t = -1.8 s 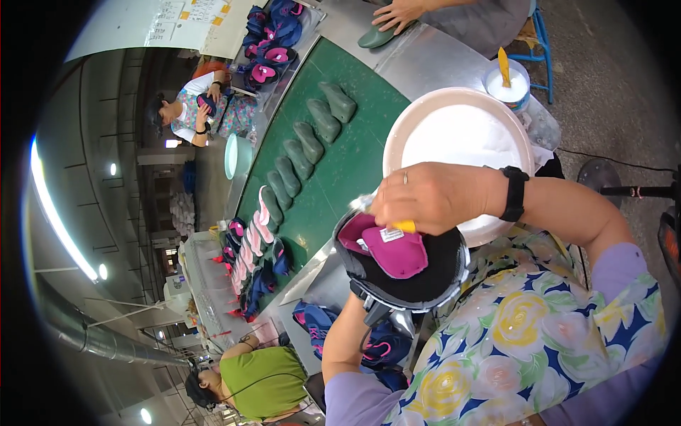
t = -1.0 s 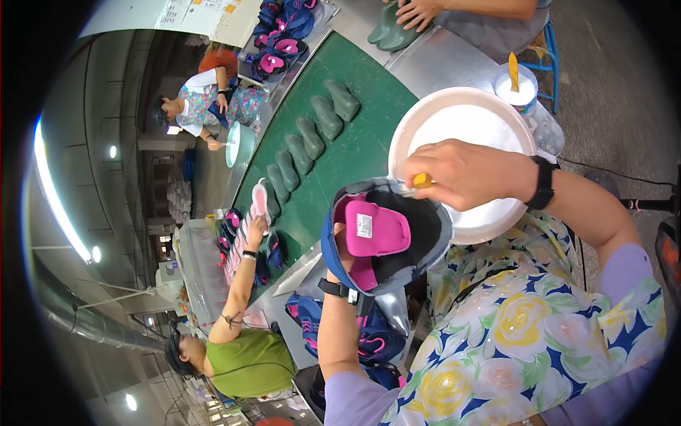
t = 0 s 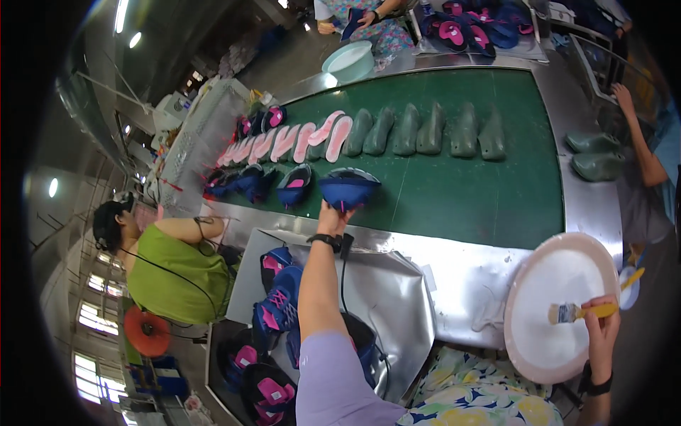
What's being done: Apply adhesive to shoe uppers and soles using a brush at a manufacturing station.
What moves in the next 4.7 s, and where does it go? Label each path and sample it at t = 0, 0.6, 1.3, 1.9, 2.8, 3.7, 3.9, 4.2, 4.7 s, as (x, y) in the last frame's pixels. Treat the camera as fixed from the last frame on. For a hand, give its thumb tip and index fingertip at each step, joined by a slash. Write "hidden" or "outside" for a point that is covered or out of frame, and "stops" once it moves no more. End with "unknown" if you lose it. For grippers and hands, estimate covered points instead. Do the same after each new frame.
yellow-handled glue brush: (583, 312) (567, 302) (535, 312) (592, 288) (583, 311) (569, 308) (586, 312) (581, 336) (556, 358)
navy shoe upper with pink lining: (349, 189) (319, 188) stops
navy shoe upper with pink lining: (287, 290) (291, 289) (341, 246) (480, 290) (515, 266) (460, 310) (454, 306) (447, 304) (435, 247)
left hand: (341, 199)/(335, 188) (283, 275)/(259, 266) (323, 247)/(320, 225) (437, 256)/(444, 233) (491, 263)/(492, 228) (443, 278)/(452, 263) (431, 277)/(440, 263) (416, 280)/(425, 265) (406, 254)/(412, 241)
right hand: (589, 313)/(593, 305) (576, 302)/(577, 294) (537, 313)/(542, 305) (587, 299)/(592, 285) (584, 312)/(587, 301) (561, 319)/(567, 308) (577, 322)/(582, 311) (574, 344)/(582, 337) (554, 362)/(565, 351)

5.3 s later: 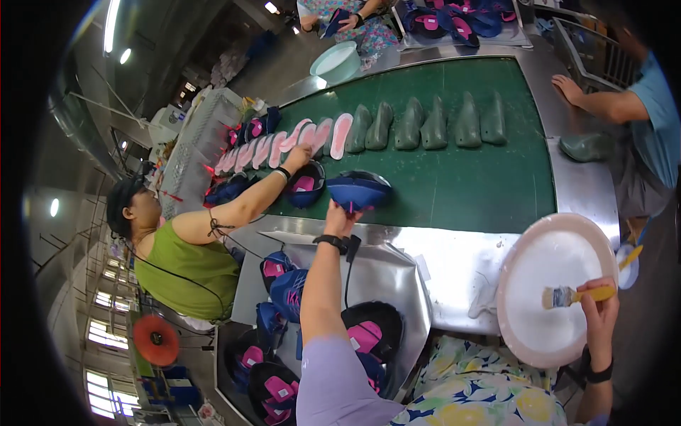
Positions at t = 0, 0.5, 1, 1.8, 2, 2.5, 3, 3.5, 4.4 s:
yellow-handled glue brush: (579, 296) (568, 273) (556, 319) (517, 301) (551, 290) (588, 261) (555, 277) (579, 284) (556, 293)
navy shoe upper with pink lining: (359, 192) (332, 190) stops
navy shoe upper with pink lining: (370, 330) (370, 330) (364, 272) (392, 266) (379, 247) (478, 251) (502, 257) (462, 282) (454, 315)
left hand: (348, 200)/(345, 188) (328, 242)/(330, 226) (366, 292)/(360, 279) (373, 272)/(390, 264) (356, 245)/(358, 214) (438, 253)/(445, 222) (449, 251)/(452, 220) (443, 244)/(445, 221) (435, 284)/(438, 261)
right hand: (584, 296)/(588, 288) (578, 270)/(578, 262) (560, 320)/(566, 311) (517, 305)/(522, 296) (546, 294)/(551, 284) (581, 269)/(590, 260) (562, 270)/(559, 265) (574, 293)/(581, 279) (555, 292)/(558, 282)

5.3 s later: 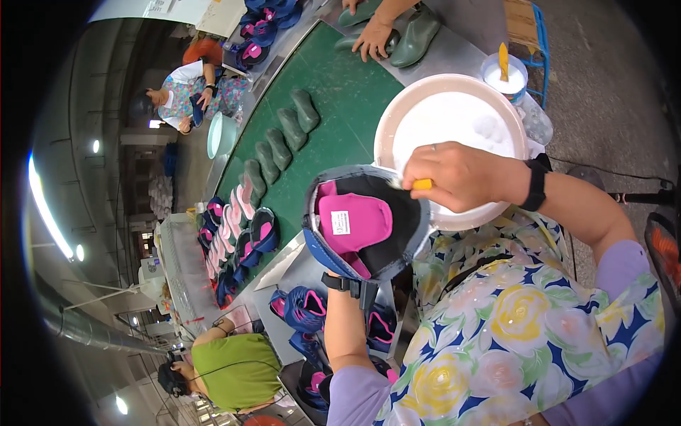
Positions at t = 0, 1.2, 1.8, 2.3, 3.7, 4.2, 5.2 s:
yellow-handled glue brush: (413, 184) (460, 143) (459, 141) (473, 122) (423, 109) (409, 153) (385, 149)
navy shoe upper with pink lining: (367, 224) (279, 207) (260, 224) stops
navy shoe upper with pink lining: (305, 309) (305, 309) (305, 309) (305, 309) (352, 181) (336, 170) (331, 179)
left hand: (358, 237)/(348, 222) (298, 224)/(292, 229) (289, 220)/(288, 232) (290, 215)/(285, 220) (301, 189)/(312, 163) (306, 181)/(283, 164) (306, 193)/(279, 187)
right hand: (419, 195)/(415, 184) (465, 137)/(464, 128) (463, 135)/(462, 126) (477, 115)/(476, 107) (414, 118)/(427, 105) (401, 142)/(410, 138) (377, 151)/(397, 139)

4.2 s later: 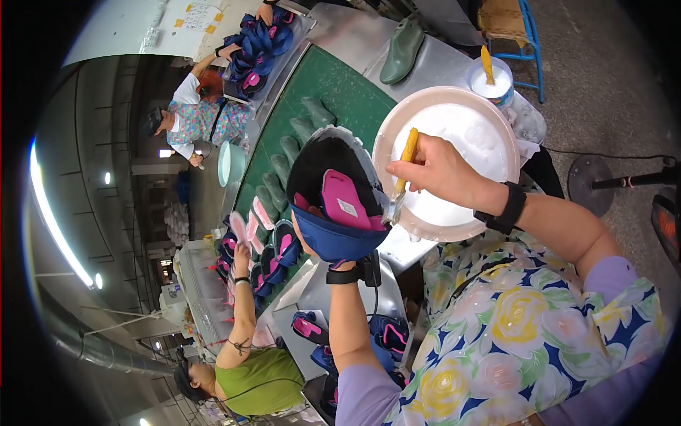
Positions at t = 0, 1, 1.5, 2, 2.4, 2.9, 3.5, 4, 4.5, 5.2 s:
yellow-handled glue brush: (402, 176) (376, 176) (393, 178) (378, 200) (377, 197) (405, 195) (358, 190) (455, 152) (435, 159) (437, 180)
navy shoe upper with pink lining: (337, 197) (331, 209) (356, 242) (383, 242) (396, 252) (390, 251) (371, 230) (310, 218) hidden hidden
navy shoe upper with pink lining: hidden hidden hidden hidden hidden hidden hidden hidden (307, 354) (369, 301)
left hand: (311, 210)/(288, 196) (310, 223)/(284, 220) (318, 235)/(332, 219) (361, 241)/(374, 222) (339, 251)/(352, 229) (341, 257)/(351, 232) (323, 245)/(321, 220) (301, 243)/(289, 239) (251, 339)/(259, 317) (354, 304)/(350, 308)
right hand: (393, 167)/(402, 160) (369, 179)/(387, 164) (394, 191)/(392, 175) (380, 213)/(380, 198) (383, 209)/(381, 195) (407, 210)/(401, 198) (364, 189)/(357, 181) (455, 145)/(454, 138) (436, 148)/(431, 141) (437, 174)/(437, 166)

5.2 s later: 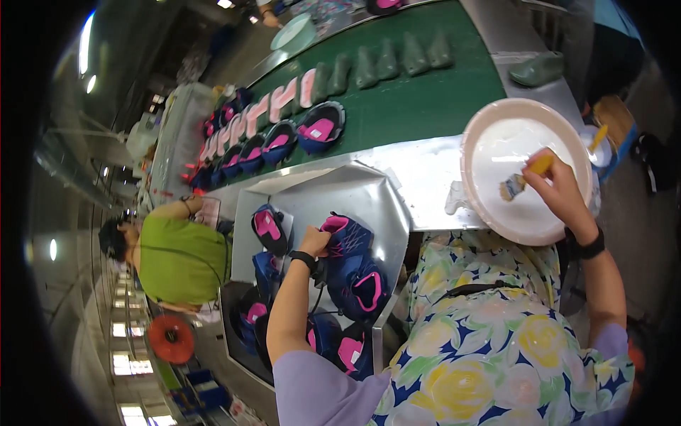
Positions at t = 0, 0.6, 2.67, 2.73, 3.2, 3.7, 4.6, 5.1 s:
yellow-handled glue brush: (527, 177) (500, 185) (519, 150) (518, 157) (529, 178) (548, 161) (541, 159) (551, 186)
navy shoe upper with pink lining: (346, 237) (318, 158) (460, 180) (457, 183) (448, 200) (392, 135) (327, 117) (327, 117)
stack of navy shoe uppers: hidden hidden hidden hidden hidden hidden (289, 308) (322, 302)
left hand: (332, 231)/(323, 232) (295, 160)/(291, 143) (449, 161)/(465, 166) (440, 161)/(456, 164) (413, 161)/(431, 152) (376, 139)/(369, 121) (259, 281)/(244, 239) (303, 296)/(303, 262)
right hand: (532, 172)/(534, 167) (501, 188)/(505, 178) (515, 160)/(518, 150) (517, 162)/(520, 155) (525, 184)/(529, 171) (551, 170)/(553, 157) (553, 155)/(547, 146) (559, 184)/(557, 177)

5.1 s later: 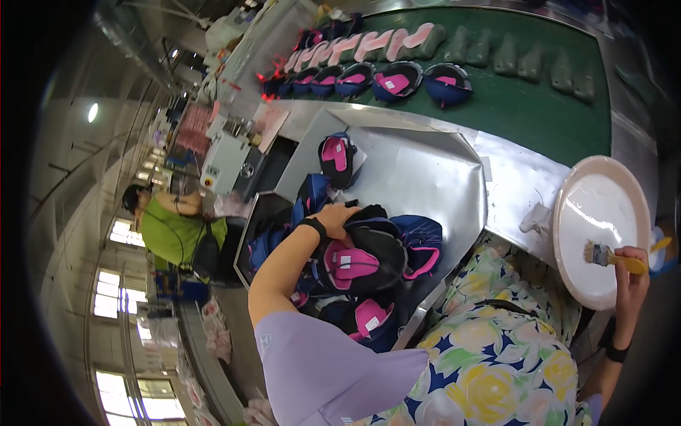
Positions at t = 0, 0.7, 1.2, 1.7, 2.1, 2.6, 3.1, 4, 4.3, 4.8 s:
yellow-handled glue brush: (615, 259) (614, 273) (619, 273) (615, 267) (612, 251) (589, 236) (641, 213) (623, 215) (614, 226) (639, 224)
stack of navy shoe uppers: (360, 253) (361, 149) (364, 175) (521, 206) stops
navy shoe upper with pink lining: hidden hidden hidden (324, 200) (371, 174) (451, 117) (540, 177) (560, 182) (575, 169) (526, 185)
left hand: (343, 240)/(359, 208) (354, 149)/(338, 137) (360, 180)/(367, 163) (330, 230)/(316, 208) (366, 182)/(368, 168) (428, 112)/(429, 96) (534, 136)/(539, 147) (551, 151)/(558, 137) (568, 153)/(574, 127) (530, 154)/(539, 170)
right hand: (622, 262)/(623, 255) (618, 276)/(621, 269) (625, 276)/(627, 267) (619, 269)/(621, 260) (612, 252)/(617, 248) (584, 243)/(590, 235) (640, 220)/(642, 210) (630, 208)/(629, 214) (620, 218)/(615, 220) (635, 230)/(643, 223)

